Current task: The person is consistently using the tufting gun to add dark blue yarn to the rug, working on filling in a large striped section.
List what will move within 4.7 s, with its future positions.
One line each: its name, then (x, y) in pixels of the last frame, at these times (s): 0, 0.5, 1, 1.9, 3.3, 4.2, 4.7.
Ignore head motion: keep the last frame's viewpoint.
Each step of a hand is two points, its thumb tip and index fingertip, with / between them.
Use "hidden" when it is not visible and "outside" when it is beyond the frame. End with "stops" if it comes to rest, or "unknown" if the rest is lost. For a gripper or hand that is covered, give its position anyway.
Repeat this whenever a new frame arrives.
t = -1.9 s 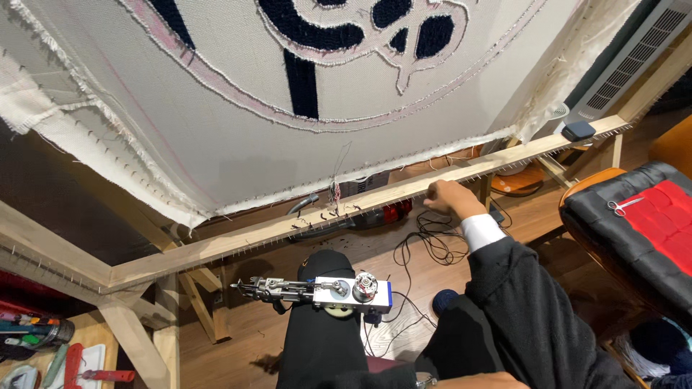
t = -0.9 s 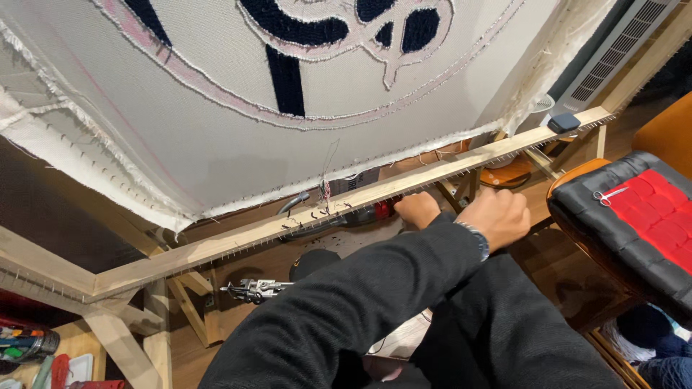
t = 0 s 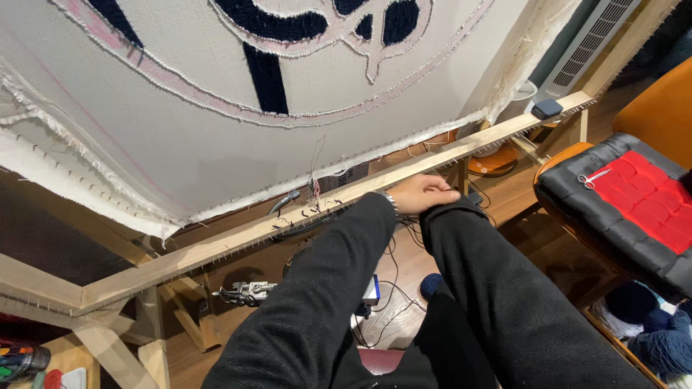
silver and blue tufting gun: (255, 293) (255, 293) (255, 293) (255, 293) (255, 293) (255, 293) (322, 287)
left hand: (468, 199)/(458, 198) (373, 151)/(366, 163) (347, 181)/(340, 184) (371, 160)/(366, 172) (343, 206)/(339, 204) (344, 198)/(332, 193) (196, 267)/(199, 283)
right hand: (402, 199)/(400, 193) (372, 162)/(368, 164) (318, 229)/(326, 218) (346, 238)/(350, 232) (289, 229)/(312, 217) (331, 201)/(332, 200) (377, 317)/(374, 289)

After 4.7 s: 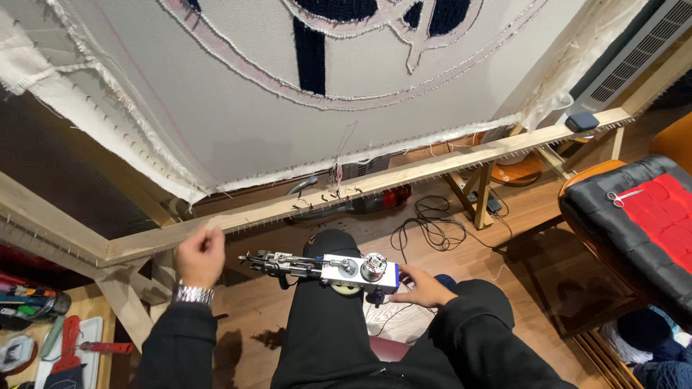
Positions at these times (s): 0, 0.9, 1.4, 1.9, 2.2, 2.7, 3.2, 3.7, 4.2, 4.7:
silver and blue tufting gun: (337, 270) (353, 267) (403, 208) (443, 159) (451, 138) (479, 116) (461, 113) (443, 125) (424, 134) (397, 132)
left hand: (225, 232)/(225, 247) (311, 271)/(308, 278) (351, 217)/(347, 218) (371, 177)/(362, 176) (391, 153)/(367, 163) (395, 158)/(371, 128) (381, 155)/(361, 148) (373, 167)/(362, 171) (364, 155)/(343, 164) (346, 152)/(317, 159)
right hand: (390, 305)/(389, 278) (377, 305)/(377, 298) (419, 258)/(425, 255) (453, 217)/(443, 220) (442, 208)/(449, 198) (462, 193)/(467, 203) (450, 192)/(459, 197) (441, 194)/(449, 196) (428, 210)/(435, 204) (403, 203)/(405, 208)

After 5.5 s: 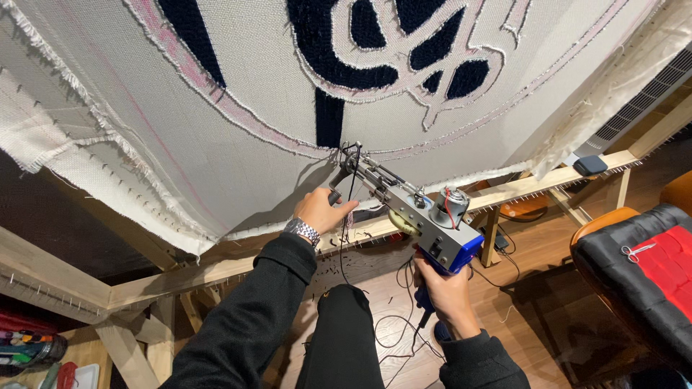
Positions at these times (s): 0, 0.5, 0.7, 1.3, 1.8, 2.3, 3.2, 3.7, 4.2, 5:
silver and blue tufting gun: (416, 213) (396, 199) (398, 202) (401, 197) (405, 189) (403, 178) (397, 177) (398, 173) (401, 164) (415, 165)
left hand: (359, 206)/(334, 215) (341, 189)/(324, 195) (342, 185)/(318, 193) (346, 182)/(315, 191) (349, 175)/(314, 182) (348, 167)/(307, 168) (334, 158)/(305, 163) (336, 152)/(307, 157) (328, 147)/(309, 151) (349, 152)/(322, 141)
right hand: (418, 263)/(421, 264) (400, 240)/(409, 247) (400, 249)/(405, 251) (404, 246)/(408, 254) (407, 241)/(412, 231) (403, 236)/(407, 236) (396, 236)/(401, 227) (400, 232)/(407, 220) (404, 224)/(407, 237) (420, 228)/(417, 231)

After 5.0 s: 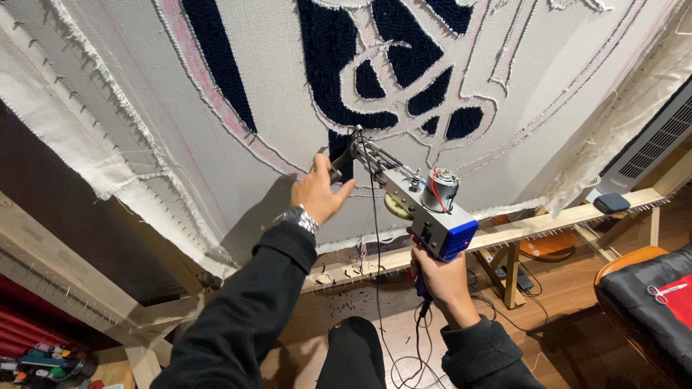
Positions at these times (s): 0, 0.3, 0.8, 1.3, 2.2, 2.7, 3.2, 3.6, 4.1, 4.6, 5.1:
silver and blue tufting gun: (414, 198) (424, 207) (448, 233) (443, 250) (422, 251) (417, 244) (405, 231) (402, 231) (405, 226) (408, 218) (410, 211)
left hand: (357, 187)/(334, 177) (385, 217)/(374, 212) (394, 236)/(390, 235) (394, 260)/(390, 261) (388, 270)/(371, 255) (383, 262)/(367, 251) (339, 224)/(332, 228) (330, 216)/(322, 224) (330, 210)/(321, 218) (331, 203)/(321, 210) (331, 194)/(321, 201)
right hand: (419, 255)/(416, 257) (430, 266)/(427, 271) (452, 294)/(452, 299) (450, 309)/(454, 307) (431, 307)/(431, 305) (425, 295)/(427, 299) (411, 280)/(416, 278) (410, 280)/(408, 287) (413, 275)/(406, 272) (416, 271)/(410, 271) (417, 267)/(416, 268)

